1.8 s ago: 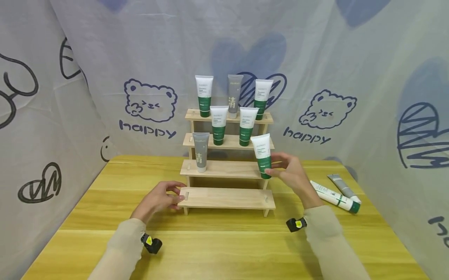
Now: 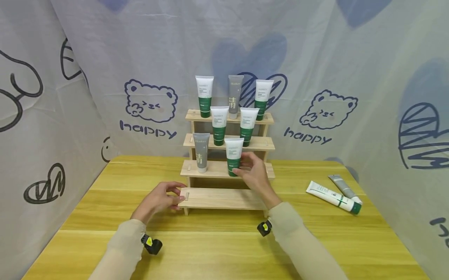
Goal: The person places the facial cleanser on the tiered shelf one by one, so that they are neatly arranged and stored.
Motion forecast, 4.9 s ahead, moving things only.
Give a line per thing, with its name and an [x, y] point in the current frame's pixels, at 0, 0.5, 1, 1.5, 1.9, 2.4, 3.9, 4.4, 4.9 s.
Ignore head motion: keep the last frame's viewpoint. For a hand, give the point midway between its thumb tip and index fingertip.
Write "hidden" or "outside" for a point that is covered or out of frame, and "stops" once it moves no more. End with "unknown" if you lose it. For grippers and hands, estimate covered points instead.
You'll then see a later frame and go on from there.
grey cleanser tube: [343, 187] [343, 187] [343, 187] [343, 187] [343, 187] [343, 187] [342, 185] [348, 189] [342, 175]
right hand: [234, 161] [233, 161] [233, 161] [232, 161] [232, 161] [262, 159] [343, 187] [348, 190] [338, 179]

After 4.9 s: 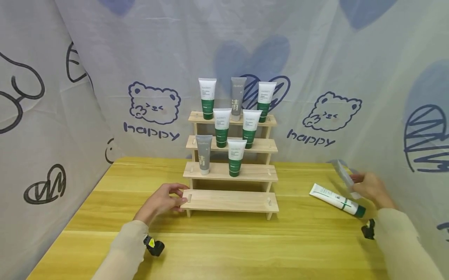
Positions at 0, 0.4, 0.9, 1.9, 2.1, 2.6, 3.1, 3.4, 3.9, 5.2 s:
grey cleanser tube: [346, 177] [329, 168] [310, 161] [281, 156] [277, 155] [268, 157] [265, 157] stops
right hand: [342, 182] [324, 170] [308, 163] [278, 160] [274, 160] [267, 159] [263, 159] [263, 158] [262, 158] [257, 160]

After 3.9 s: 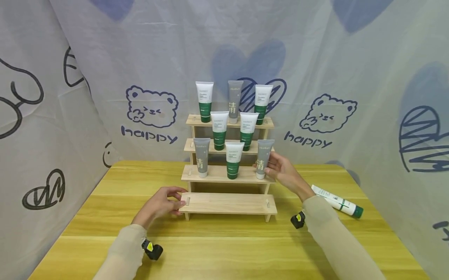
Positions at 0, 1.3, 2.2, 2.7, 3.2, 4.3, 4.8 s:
white tube with green cross and green cap: [336, 201] [336, 201] [336, 201] [334, 201] [333, 201] [329, 198] [321, 190]
right hand: [260, 160] [255, 162] [316, 180] [333, 194] [332, 199] [327, 197] [320, 191]

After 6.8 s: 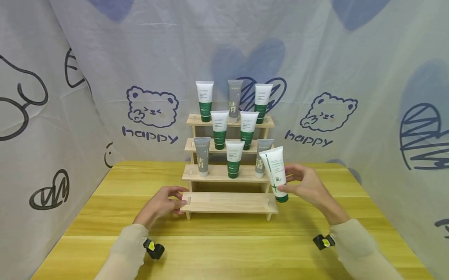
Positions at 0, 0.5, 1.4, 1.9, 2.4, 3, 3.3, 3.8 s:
white tube with green cross and green cap: [276, 173] [258, 179] [238, 183] [233, 185] [233, 186] [233, 187] [233, 187] hidden
right hand: [275, 177] [257, 180] [238, 184] [233, 186] [233, 187] stops

